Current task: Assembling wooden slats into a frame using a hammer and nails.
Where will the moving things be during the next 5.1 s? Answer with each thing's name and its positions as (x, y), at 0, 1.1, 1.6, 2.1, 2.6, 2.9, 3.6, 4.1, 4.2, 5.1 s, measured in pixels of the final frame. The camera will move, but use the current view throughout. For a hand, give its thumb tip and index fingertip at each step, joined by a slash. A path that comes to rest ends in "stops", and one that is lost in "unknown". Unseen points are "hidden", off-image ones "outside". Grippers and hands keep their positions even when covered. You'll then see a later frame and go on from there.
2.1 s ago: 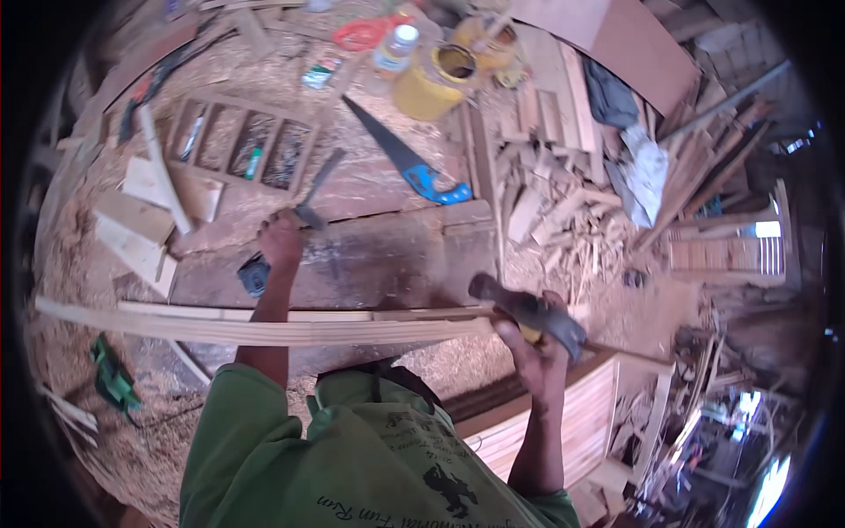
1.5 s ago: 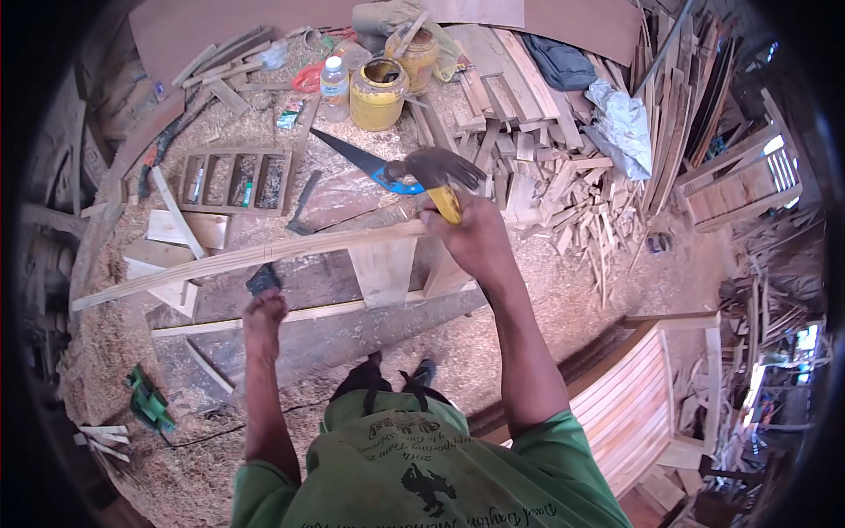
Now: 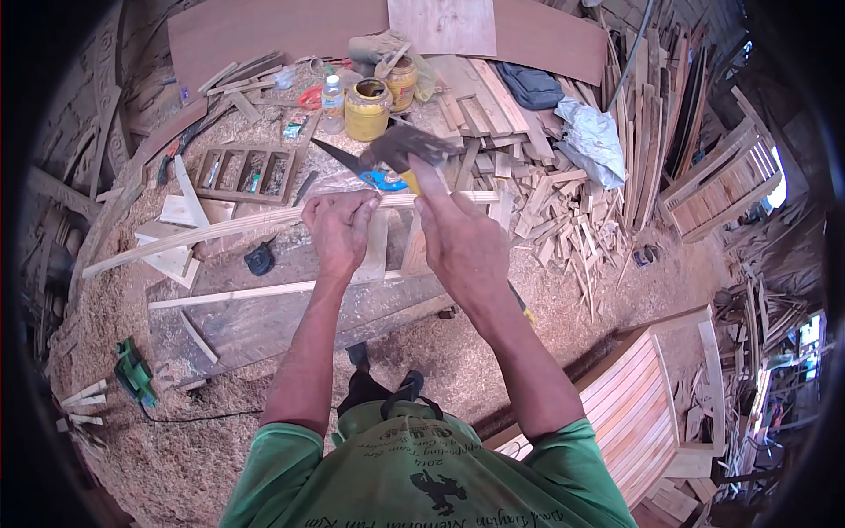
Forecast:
claw hammer with yellow and black handle: (436, 205) (436, 226) (432, 228) (435, 228) (418, 212) (481, 191) (518, 196) (434, 241) (454, 247) (476, 273)
wooden frame with two long rails and cross slats: (350, 240) (338, 242) (341, 241) (345, 242) (343, 242) (340, 247) (343, 249) (345, 247) (353, 252) (338, 281)
small metal nail: (376, 195) hidden hidden hidden hidden (378, 202) (381, 216) (383, 227) (384, 230) hidden
left hand: (373, 203)/(373, 199) (358, 219)/(356, 198) (360, 218)/(352, 198) (363, 217)/(356, 198) (372, 221)/(365, 204) (370, 224)/(362, 205) (368, 230)/(365, 179) (373, 245)/(363, 183) (379, 246)/(379, 213) (276, 191)/(275, 193)
right hand: (426, 212)/(422, 162) (434, 228)/(435, 187) (427, 229)/(434, 189) (428, 230)/(435, 192) (415, 215)/(417, 167) (455, 202)/(474, 151) (468, 203)/(497, 154) (425, 248)/(430, 209) (435, 233)/(448, 213) (459, 266)/(473, 261)

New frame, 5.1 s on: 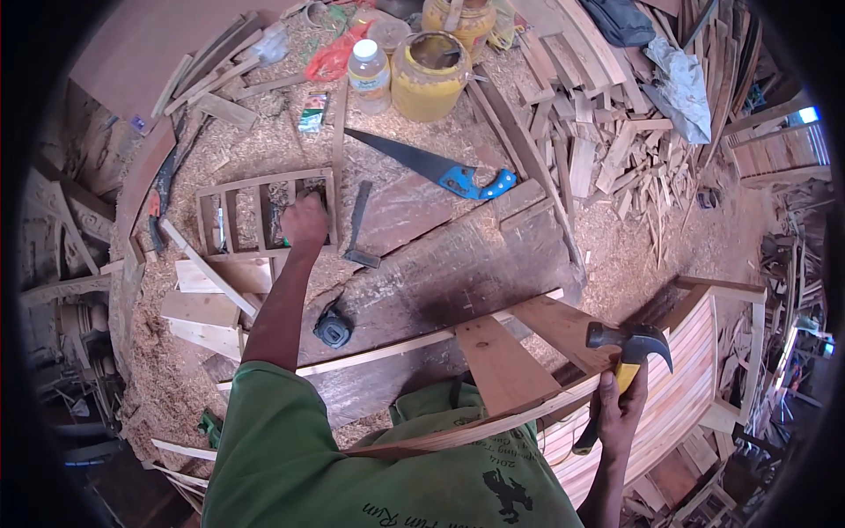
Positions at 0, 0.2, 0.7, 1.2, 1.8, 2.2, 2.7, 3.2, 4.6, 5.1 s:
claw hammer with yellow and black handle: (621, 380) (624, 379) (614, 371) (614, 374) (597, 333) (592, 333) (599, 455) (572, 404) (583, 421) (671, 429)
wooden frame with two long rails and cross slats: (462, 376) (469, 375) (460, 369) (453, 371) (454, 335) (449, 328) (460, 334) stops
small metal nail: hidden hidden hidden (298, 213) (307, 284) (465, 364) (478, 339) (482, 330) hidden hidden
left hand: (314, 202)/(314, 203) (317, 201)/(315, 201) (314, 212)/(311, 206) (298, 204)/(297, 210) (303, 286)/(302, 267) (457, 371)/(459, 358) (477, 350)/(476, 333) (481, 343)/(475, 329) (477, 341)/(470, 325) (482, 346)/(472, 333)
right hand: (605, 372)/(615, 352) (608, 364)/(617, 346) (597, 362)/(604, 353) (596, 363)/(602, 352) (583, 320)/(589, 307) (583, 317)/(598, 290) (591, 450)/(614, 439) (568, 399)/(572, 382) (583, 406)/(595, 400) (630, 422)/(677, 430)

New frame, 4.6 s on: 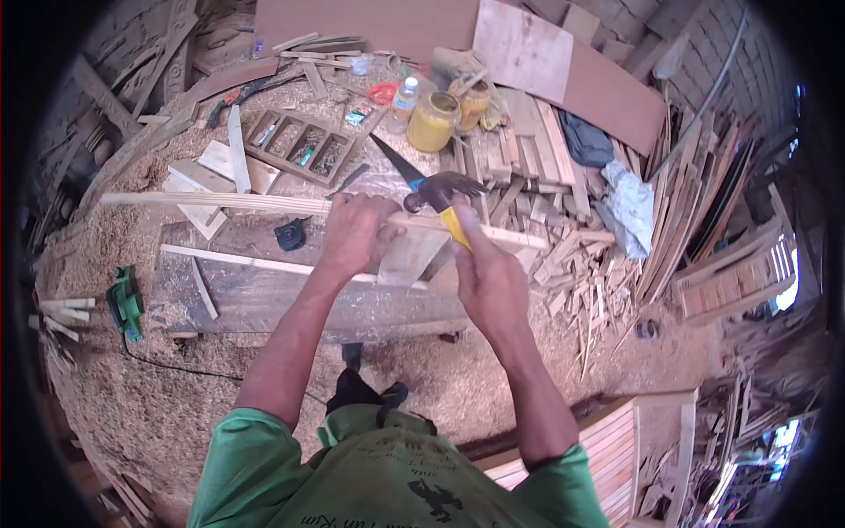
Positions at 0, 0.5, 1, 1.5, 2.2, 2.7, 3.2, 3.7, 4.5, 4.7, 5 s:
claw hammer with yellow and black handle: (462, 240) (536, 215) (450, 224) (462, 269) (418, 327) (411, 301) stops
wooden frame with two long rails and cross slats: (380, 248) (380, 247) (380, 240) (377, 214) (373, 220) stops
short thin wooden spacer stick: (203, 288) (203, 288) (203, 288) (203, 288) (203, 288) (204, 311) (311, 263) (343, 268) (343, 274) stops
yellow pencil: hidden hidden hidden hidden hidden hidden hidden (437, 287) (382, 298) stops
left hand: (396, 227)/(397, 207) (398, 225)/(397, 206) (392, 225)/(393, 174) (409, 163)/(414, 157) (224, 279)/(225, 266) (196, 318)/(202, 305) (313, 273)/(320, 253) (348, 274)/(354, 260) (349, 278)/(354, 266) stops
right hand: (464, 239)/(468, 187) (501, 227)/(529, 180) (453, 239)/(448, 194) (449, 275)/(461, 250) (413, 331)/(412, 321) (444, 253)/(443, 242) (556, 282)/(558, 252) (417, 291)/(422, 289) (374, 292)/(372, 280) stops

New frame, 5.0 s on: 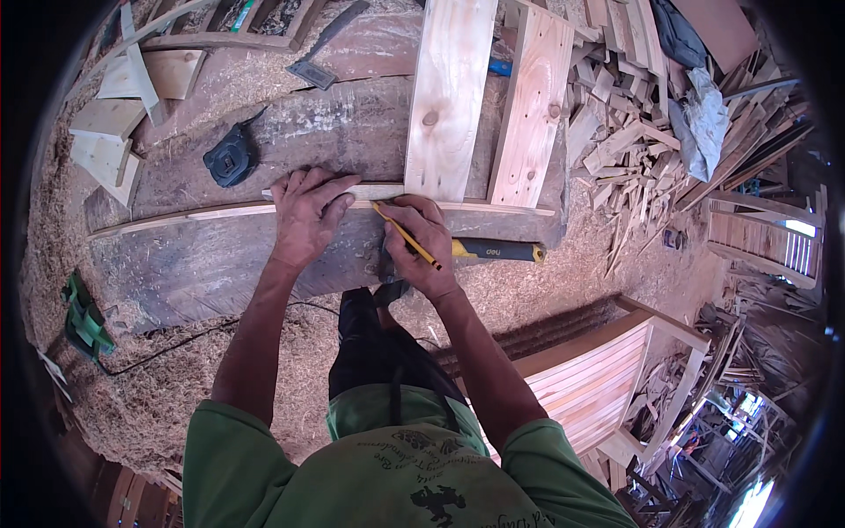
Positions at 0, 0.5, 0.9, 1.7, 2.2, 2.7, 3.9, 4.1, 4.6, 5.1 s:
short thin wooden spacer stick: (337, 191) (335, 191) (342, 30) (369, 2) outside outside (190, 99) stops
yellow pencil: (407, 235) (430, 228) (525, 139) (469, 21) (442, 16) (440, 9) hidden hidden hidden hidden
wide pale wooden slat: (140, 65) (140, 65) (140, 65) (140, 65) (140, 65) (140, 65) (126, 82) (126, 88) (79, 161) outside
left hand: (348, 200)/(353, 178) (348, 205)/(356, 176) (328, 59)/(350, 27) (345, 31)/(366, 5) (340, 38)/(368, 6) (348, 32)/(371, 5) (184, 90)/(151, 119) (165, 134)/(129, 138) (87, 253)/(129, 211) (258, 81)/(349, 70)
right hand: (389, 227)/(386, 208) (412, 222)/(402, 206) (499, 119)/(492, 110) (445, 8)/(441, 7) (415, 13)/(412, 5) (416, 9)/(415, 4) unknown

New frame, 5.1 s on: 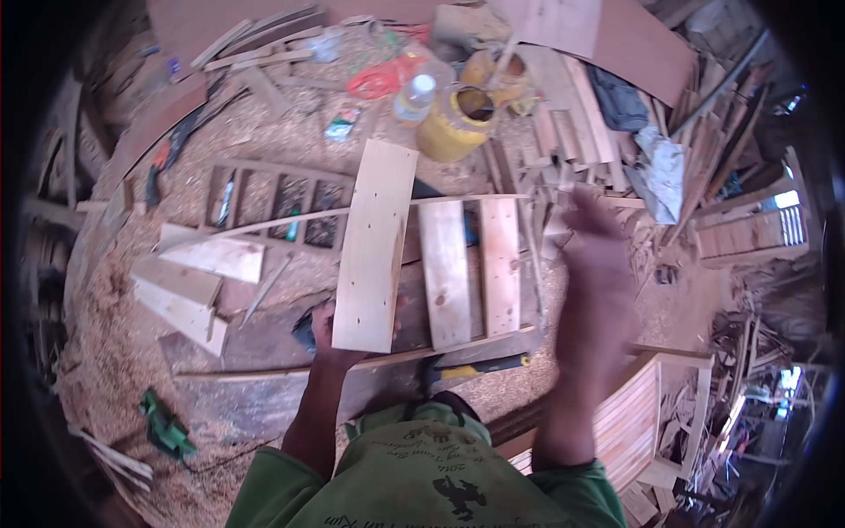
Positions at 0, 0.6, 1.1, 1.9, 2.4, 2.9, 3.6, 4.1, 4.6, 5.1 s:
wooden frame with two long rails and cross slats: (403, 281) (388, 275) (447, 289) (461, 337) (460, 334) (459, 331) (444, 322) (448, 319) (436, 312) (447, 312)
wide pale wooden slat: (375, 247) (528, 292) (559, 343) (447, 357) (463, 381) (454, 378) (447, 372) (450, 376) (453, 372) (456, 358)
left hand: (333, 299)/(386, 284) (356, 210)/(353, 200) (402, 264)/(396, 241) (450, 371)/(434, 340) (453, 386)/(434, 348) (454, 376)/(441, 338) (434, 364)/(419, 328) (433, 362)/(417, 327) (417, 332)/(398, 314) (399, 342)/(409, 295)
right hand: (593, 265)/(607, 230) (548, 288)/(540, 284) (548, 345)/(555, 317) (439, 341)/(438, 308) (437, 361)/(447, 309) (438, 354)/(437, 310) (425, 348)/(429, 302) (413, 351)/(425, 298) (409, 337)/(411, 296) (406, 323)/(410, 287)

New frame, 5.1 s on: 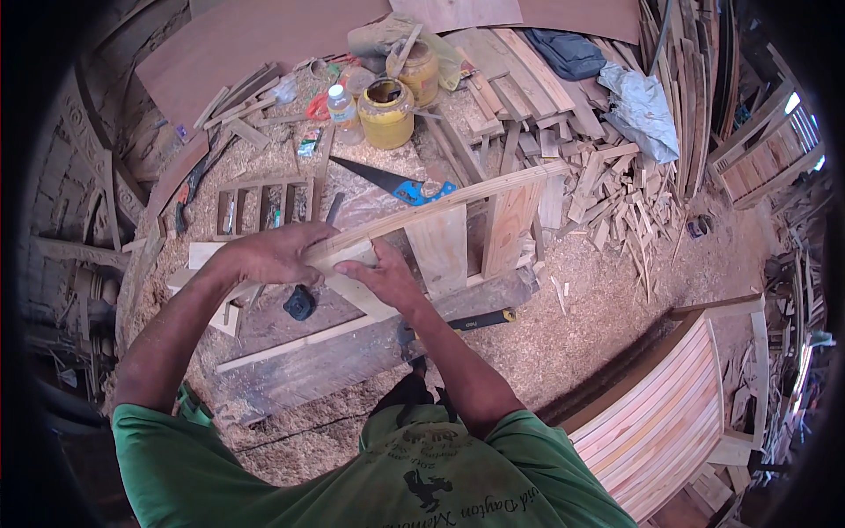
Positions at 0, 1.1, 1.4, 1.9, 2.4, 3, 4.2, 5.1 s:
claw hammer with yellow and black handle: (456, 326) (456, 326) (451, 321) (458, 362) (401, 362) (352, 358) (485, 285) (444, 253)
wooden frame with two long rails and cross slats: (396, 267) (400, 286) (407, 279) (408, 261) (414, 262) (416, 262) (381, 303) (469, 240)
wide pale wooden slat: (359, 277) (369, 299) (376, 302) (380, 284) (387, 288) (386, 285) (386, 295) hidden
left hand: (320, 273)/(332, 240) (341, 284)/(336, 260) (377, 268)/(368, 247) (382, 247)/(369, 230) (394, 246)/(367, 232) (382, 254)/(370, 233) (283, 210)/(284, 206) (273, 210)/(275, 199)
right hand: (337, 267)/(346, 242) (394, 301)/(403, 270) (449, 330)/(443, 311) (450, 363)/(458, 347) (394, 360)/(400, 349) (350, 354)/(347, 334) (467, 264)/(478, 247) (421, 258)/(435, 228)

